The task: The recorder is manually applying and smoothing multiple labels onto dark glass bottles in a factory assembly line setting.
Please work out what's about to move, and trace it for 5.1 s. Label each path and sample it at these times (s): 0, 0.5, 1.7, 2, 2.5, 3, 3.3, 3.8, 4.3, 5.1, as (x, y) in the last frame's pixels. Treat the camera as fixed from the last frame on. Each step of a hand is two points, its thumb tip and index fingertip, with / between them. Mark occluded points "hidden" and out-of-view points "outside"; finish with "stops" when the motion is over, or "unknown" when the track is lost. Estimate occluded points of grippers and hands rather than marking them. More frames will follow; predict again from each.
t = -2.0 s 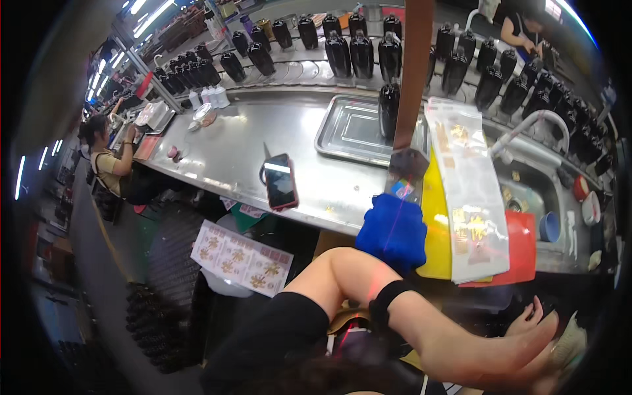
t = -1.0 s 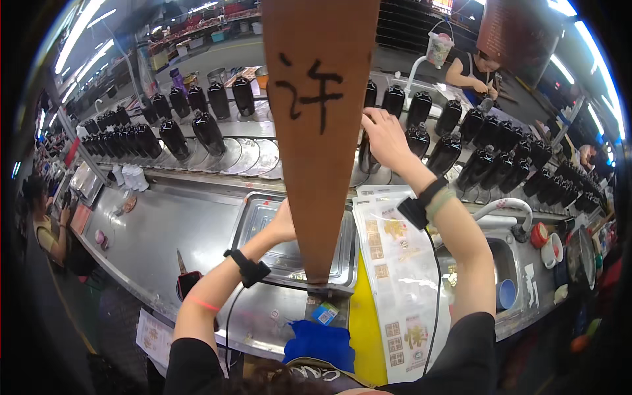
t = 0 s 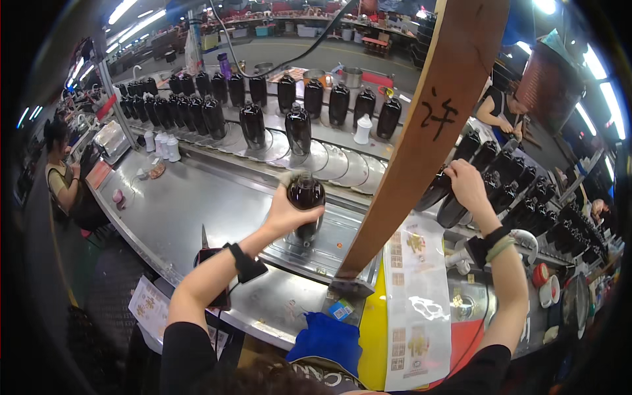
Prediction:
dark glass bottle: (306, 204) (361, 155) (346, 165) (346, 165) (346, 165) hidden hidden hidden hidden hidden
dark glass bottle: (433, 191) (421, 244) (296, 317) (335, 353) (343, 347) (350, 339) (354, 336) (354, 333) (352, 335) (337, 343)
dark glass bottle: (454, 206) (448, 265) (381, 254) (370, 252) stops
gold character label decal: (416, 244) (416, 244) (416, 244) (416, 244) (416, 244) (416, 244) (431, 286) (435, 287) (456, 295) (365, 360)
left hand: (321, 211)/(305, 176) (376, 150)/(357, 129) (283, 310)/(300, 291) (326, 327)/(333, 318) (333, 315)/(338, 311) (344, 343)/(334, 305) (342, 344)/(337, 308) (341, 344)/(333, 306) (348, 349)/(335, 306) (325, 366)/(322, 320)
right hand: (447, 170)/(452, 172) (457, 243)/(460, 240) (366, 222)/(346, 211) (365, 333)/(375, 305) (345, 340)/(366, 310) (422, 274)/(420, 260) (429, 311)/(428, 311) (440, 282)/(441, 283) (462, 280)/(466, 279) (392, 349)/(397, 336)

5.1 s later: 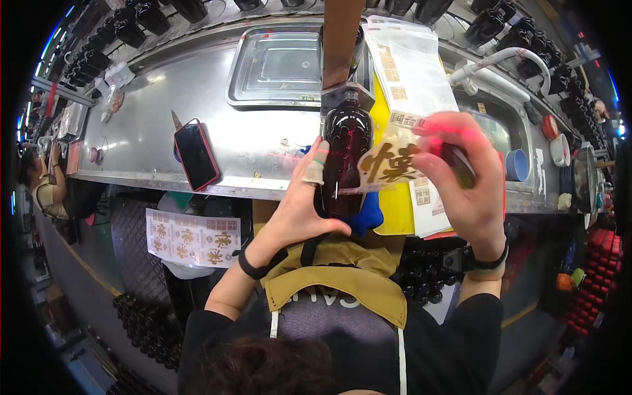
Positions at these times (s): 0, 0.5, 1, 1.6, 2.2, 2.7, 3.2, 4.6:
gold character label decal: (391, 158) (351, 145) (350, 145) (351, 145) (349, 140) stops
dark green squeegee card: (458, 164) (401, 123) (385, 124) (385, 124) (388, 156) (389, 155) (388, 165) (389, 151)
left hand: (343, 209)/(322, 144) (354, 190)/(326, 141) (355, 187)/(320, 136) (355, 189)/(320, 137) (354, 186)/(321, 138) (352, 185)/(321, 137) (337, 159)/(323, 127) (337, 141)/(325, 113)
right hand: (422, 149)/(424, 124) (370, 115)/(374, 105) (351, 117)/(358, 113) (351, 118)/(358, 114) (360, 141)/(368, 120) (360, 142)/(369, 120) (360, 154)/(369, 126) (361, 139)/(367, 124)

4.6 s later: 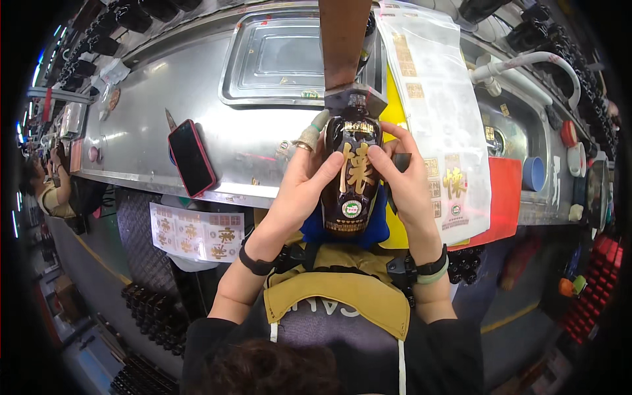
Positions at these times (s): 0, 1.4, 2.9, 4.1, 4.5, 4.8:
dark green squeegee card: (400, 164) (400, 158) (404, 137) (403, 190) (392, 200) (389, 200)
left hand: (341, 154)/(328, 116) (340, 154)/(329, 121) (362, 188)/(330, 126) (360, 210)/(335, 141) (350, 213)/(318, 143) (346, 210)/(319, 142)
right hand: (369, 150)/(377, 129) (371, 149)/(380, 126) (405, 148)/(401, 119) (405, 167)/(399, 156) (359, 213)/(379, 162) (356, 214)/(379, 162)

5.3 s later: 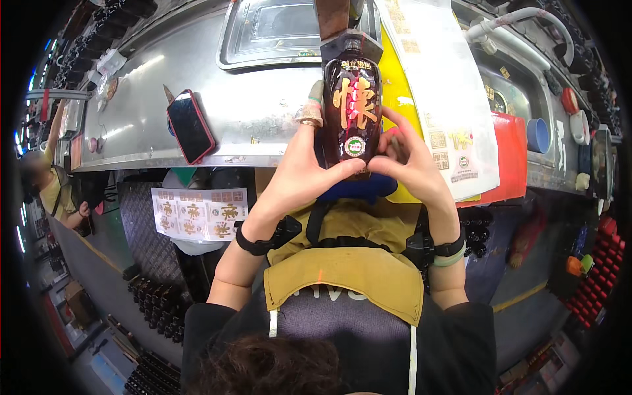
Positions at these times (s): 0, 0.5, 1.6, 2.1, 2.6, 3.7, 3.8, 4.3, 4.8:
dark green squeegee card: (397, 148) (397, 132) (398, 141) (356, 177) (402, 145) (379, 141) (352, 181) (382, 110) (406, 91)
left hand: (360, 168)/(321, 94) (358, 171)/(318, 90) (367, 160)/(321, 93) (275, 127)/(282, 93) (367, 214)/(349, 149) (316, 143)/(316, 107) (288, 142)/(311, 107) (294, 125)/(304, 85) (330, 78)/(324, 58)
right hand: (368, 163)/(380, 114) (356, 139)/(380, 104) (387, 113)/(388, 95) (360, 212)/(346, 205) (407, 147)/(423, 125) (391, 154)/(385, 144) (362, 197)/(345, 191) (383, 115)/(389, 97) (408, 83)/(409, 72)

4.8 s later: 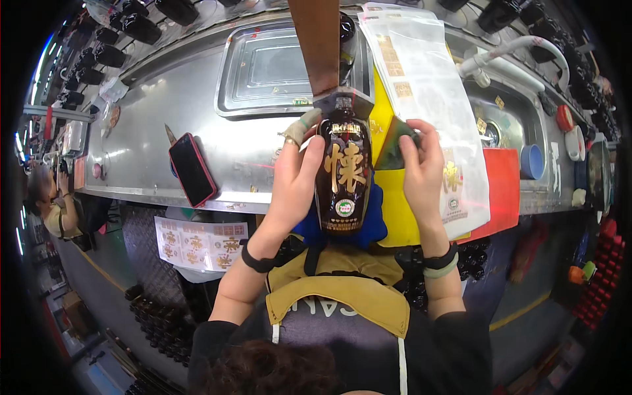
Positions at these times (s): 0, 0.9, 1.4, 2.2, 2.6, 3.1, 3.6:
gold character label decal: (345, 166) (349, 179) (349, 180) (348, 176) stops
dark green squeegee card: (396, 144) (377, 118) (374, 118) (386, 123) (386, 131) (385, 132) (389, 146)
right hand: (397, 137)/(399, 124) (340, 125)/(354, 117) (338, 126)/(354, 117) (357, 119)/(361, 115) (354, 131)/(359, 120) (354, 132)/(358, 120) (397, 123)/(386, 110)

